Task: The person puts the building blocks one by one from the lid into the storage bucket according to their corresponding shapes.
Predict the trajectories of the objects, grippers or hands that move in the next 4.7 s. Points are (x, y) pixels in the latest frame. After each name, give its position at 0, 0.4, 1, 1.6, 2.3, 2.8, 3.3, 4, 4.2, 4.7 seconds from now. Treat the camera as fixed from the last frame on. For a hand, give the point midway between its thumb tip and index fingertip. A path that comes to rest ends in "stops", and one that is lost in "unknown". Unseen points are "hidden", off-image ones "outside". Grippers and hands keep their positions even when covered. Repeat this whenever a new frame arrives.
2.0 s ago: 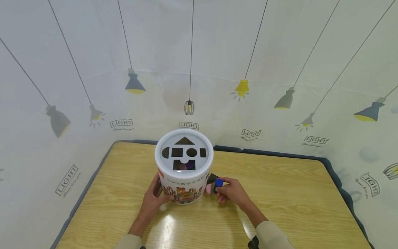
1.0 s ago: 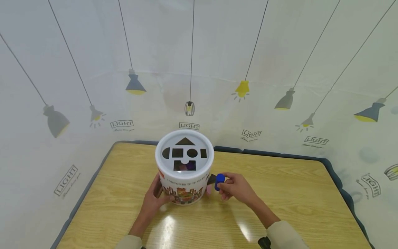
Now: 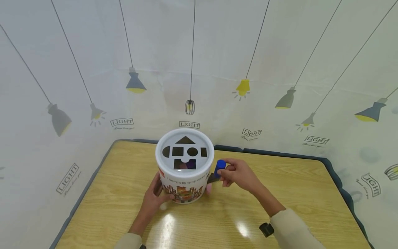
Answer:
blue cylinder block: (220, 167) (219, 165) (217, 163) (219, 157) (218, 152) (209, 150) (203, 148) (196, 145) (194, 145) hidden
right hand: (217, 165) (217, 163) (214, 161) (216, 154) (214, 150) (206, 148) (200, 146) (194, 142) stops

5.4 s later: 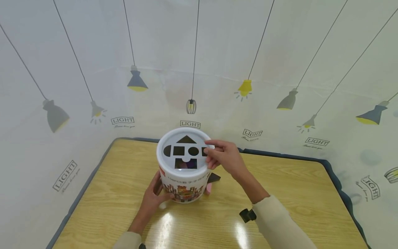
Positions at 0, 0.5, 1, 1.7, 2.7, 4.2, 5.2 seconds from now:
right hand: (204, 145) (214, 149) (216, 158) (210, 172) (209, 180) stops

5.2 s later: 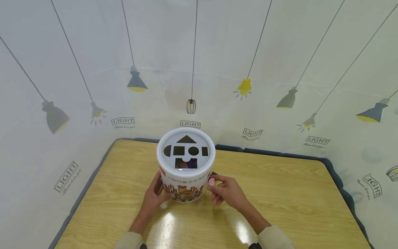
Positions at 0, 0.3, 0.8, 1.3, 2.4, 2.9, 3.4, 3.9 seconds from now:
pink semicircle block: (211, 182) (211, 182) (212, 182) (211, 181) (207, 170) (198, 165) (191, 161) (186, 158)
right hand: (208, 179) (208, 178) (209, 179) (207, 178) (203, 168) (195, 164) (188, 160) (184, 158)

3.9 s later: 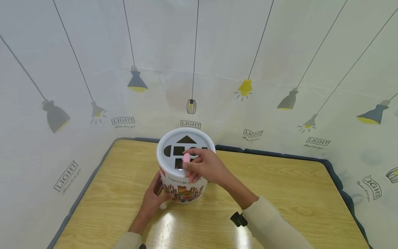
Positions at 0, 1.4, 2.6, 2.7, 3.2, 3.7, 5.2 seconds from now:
pink semicircle block: (187, 158) (168, 147) hidden hidden hidden hidden hidden
right hand: (184, 158) (168, 146) (181, 143) (185, 143) (203, 142) (217, 142) (214, 171)

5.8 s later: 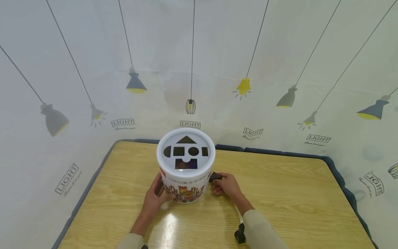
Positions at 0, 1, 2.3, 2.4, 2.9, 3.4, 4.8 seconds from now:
dark brown triangle block: (215, 176) (217, 174) (220, 162) (220, 162) (222, 157) (226, 148) (189, 136)
right hand: (214, 174) (215, 174) (218, 162) (218, 162) (220, 159) (223, 151) (190, 137)

